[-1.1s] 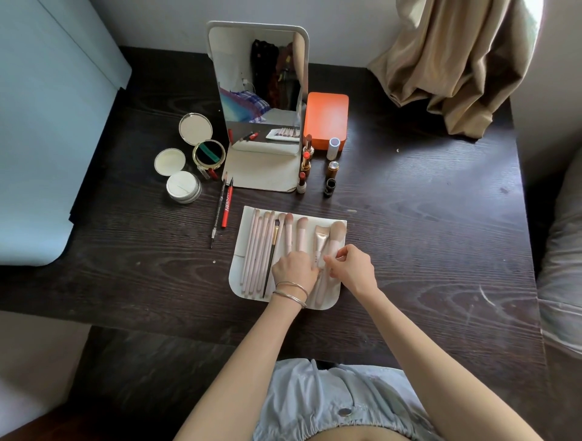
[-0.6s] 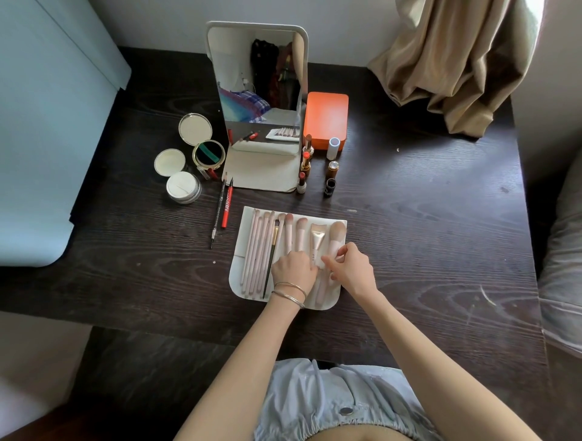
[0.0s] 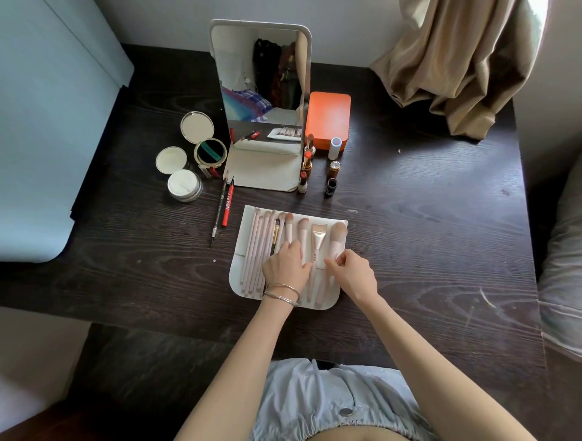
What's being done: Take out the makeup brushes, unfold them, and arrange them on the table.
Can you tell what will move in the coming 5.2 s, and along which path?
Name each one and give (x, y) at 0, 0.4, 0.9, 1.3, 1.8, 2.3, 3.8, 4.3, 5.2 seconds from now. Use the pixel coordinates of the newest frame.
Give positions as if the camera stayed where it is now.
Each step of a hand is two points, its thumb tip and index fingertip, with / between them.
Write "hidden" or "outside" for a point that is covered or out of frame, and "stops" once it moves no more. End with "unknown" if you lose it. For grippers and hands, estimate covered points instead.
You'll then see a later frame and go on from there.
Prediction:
medium pink brush with reddish bristles: (288, 235) (288, 235) (288, 235) (289, 230) (294, 250) (294, 244) stops
black and gold makeup brush: (273, 249) (273, 249) (273, 249) (273, 249) (273, 249) (277, 230) (272, 249) (276, 256) (278, 253)
thin pink eye brush: (249, 249) (249, 249) (249, 249) (249, 249) (249, 249) (249, 249) (249, 249) (249, 249) (248, 222)
thin pink eye brush: (255, 252) (255, 252) (255, 252) (255, 252) (255, 252) (255, 252) (255, 252) (219, 212) (244, 220)
thin pink eye brush: (260, 252) (260, 252) (260, 252) (260, 252) (260, 252) (260, 252) (260, 227) stops
thin pink eye brush: (266, 249) (266, 249) (266, 249) (266, 249) (266, 249) (266, 249) (261, 227) (259, 224) (264, 232)
left hand: (311, 257)/(299, 253) (309, 256)/(299, 243) (306, 250)/(302, 246) (298, 246)/(291, 241) (292, 255)/(289, 251) (280, 248)/(277, 243) (268, 249)/(267, 248) (270, 246)/(271, 248) (258, 260)/(262, 240)
right hand: (328, 258)/(338, 268) (326, 258)/(337, 267) (327, 255)/(338, 264) (327, 256)/(338, 263) (326, 257)/(337, 264) (326, 256)/(337, 264) (294, 254)/(300, 262) (300, 248)/(309, 222) (270, 248)/(274, 237)

